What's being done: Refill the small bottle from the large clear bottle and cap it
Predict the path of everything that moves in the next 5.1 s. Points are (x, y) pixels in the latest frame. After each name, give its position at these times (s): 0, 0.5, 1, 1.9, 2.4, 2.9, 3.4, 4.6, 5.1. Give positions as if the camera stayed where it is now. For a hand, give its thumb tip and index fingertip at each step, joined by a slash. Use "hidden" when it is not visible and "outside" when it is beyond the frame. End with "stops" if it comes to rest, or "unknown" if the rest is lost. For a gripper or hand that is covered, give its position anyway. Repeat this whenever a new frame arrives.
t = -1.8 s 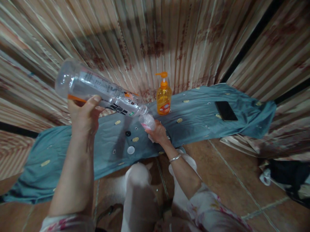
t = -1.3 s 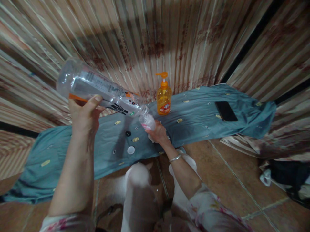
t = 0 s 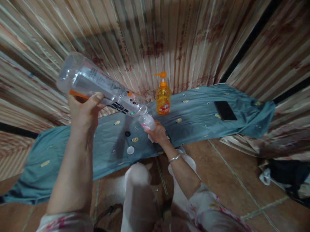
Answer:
large clear bottle with orange label: (99, 87) (99, 87) (100, 85) (99, 88) (95, 108) (110, 125) (112, 129) (101, 134) (104, 136)
left hand: (104, 96)/(87, 84) (104, 95)/(85, 79) (106, 95)/(85, 76) (104, 95)/(84, 81) (93, 112)/(85, 112) (100, 127)/(104, 127) (101, 137)/(109, 134) (106, 145)/(121, 135) (107, 147)/(123, 137)

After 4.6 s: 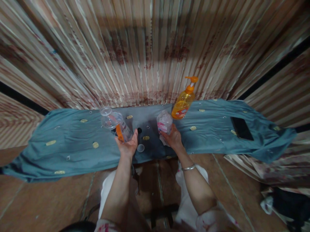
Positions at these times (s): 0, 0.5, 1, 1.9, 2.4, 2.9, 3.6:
small clear bottle with pink label: (165, 123) (165, 124) (164, 124) (162, 122) (155, 123) (157, 124) (168, 129)
crumpled white tissue: hidden hidden hidden (168, 139) (167, 128) (175, 125) (163, 115)
left hand: (116, 136)/(131, 130) (116, 138)/(132, 132) (120, 142)/(133, 137) (170, 132)/(156, 118) (163, 133)/(152, 125) (164, 136)/(154, 125) (174, 141)/(166, 125)
right hand: (160, 130)/(167, 125) (160, 131)/(167, 125) (161, 131)/(167, 125) (166, 141)/(170, 127) (168, 135)/(165, 132) (176, 125)/(174, 125) (165, 106)/(161, 116)

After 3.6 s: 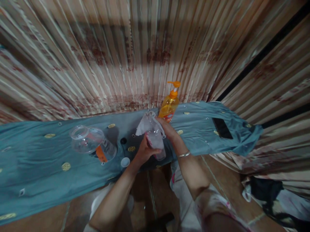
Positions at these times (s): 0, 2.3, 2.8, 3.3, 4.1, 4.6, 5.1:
small clear bottle with pink label: (155, 137) (147, 129) (137, 127) (139, 130) (141, 131) (135, 128) (138, 131)
crumpled white tissue: (148, 124) (157, 140) (153, 142) (150, 144) (152, 134) (148, 140) (151, 146)
left hand: (162, 150)/(153, 133) (154, 140)/(142, 129) (147, 136)/(133, 129) (146, 137)/(137, 129) (150, 138)/(141, 132) (146, 134)/(133, 128) unknown
right hand: (150, 114)/(147, 124) (151, 128)/(154, 135) unknown

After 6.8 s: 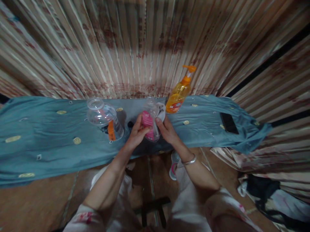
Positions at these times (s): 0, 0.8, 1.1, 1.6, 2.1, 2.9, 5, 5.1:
small clear bottle with pink label: (150, 121) (145, 120) (143, 118) (138, 114) (140, 116) (143, 119) (152, 123) (152, 123)
small black bottle cap: (130, 124) hidden hidden hidden hidden hidden (162, 104) (161, 103)
crumpled white tissue: (161, 113) (156, 120) (155, 123) (152, 136) (157, 130) (157, 131) stops
left hand: (153, 127)/(149, 114) (151, 123)/(141, 118) unknown
right hand: (157, 118)/(152, 108) (153, 124)/(150, 113) (151, 126)/(149, 119) (151, 129)/(152, 131) (158, 129)/(158, 125) (157, 130)/(156, 123) (160, 103)/(161, 99) (159, 106)/(162, 101)

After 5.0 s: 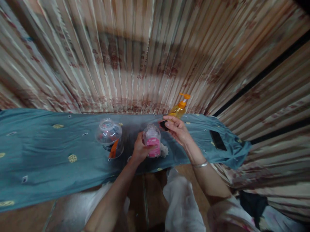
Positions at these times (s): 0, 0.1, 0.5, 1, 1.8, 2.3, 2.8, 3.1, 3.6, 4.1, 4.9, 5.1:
right hand: (163, 124)/(162, 120) (162, 127)/(163, 122) (160, 129)/(156, 124) (163, 130)/(159, 130) (159, 131)/(163, 128) (159, 132)/(164, 129) (160, 133)/(162, 127) stops

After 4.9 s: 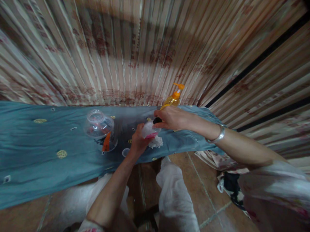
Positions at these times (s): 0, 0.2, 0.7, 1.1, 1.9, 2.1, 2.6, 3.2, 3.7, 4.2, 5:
small clear bottle with pink label: (150, 130) (150, 131) (150, 131) (150, 131) (150, 131) (150, 131) (151, 131) (150, 131) (150, 131) (152, 133) (167, 119)
small black bottle cap: (157, 121) (157, 120) (157, 120) (157, 120) (158, 120) (158, 121) (158, 120) (157, 121) (157, 120) (156, 118) (182, 103)
left hand: (152, 136)/(146, 127) (152, 136)/(145, 126) (152, 135)/(145, 127) (152, 136)/(145, 126) (152, 136)/(146, 127) (152, 136)/(146, 127) (152, 136)/(146, 127) (153, 136)/(146, 127) (153, 135)/(145, 126) (156, 137)/(149, 126) (164, 133)/(158, 121)
right hand: (154, 126)/(155, 119) (156, 126)/(154, 120) (154, 126)/(155, 118) (152, 126)/(156, 121) (154, 124)/(155, 118) (154, 125)/(155, 119) (154, 125)/(157, 121) (155, 125)/(156, 122) (153, 124)/(157, 122) (156, 124)/(150, 119) (174, 105)/(180, 105)

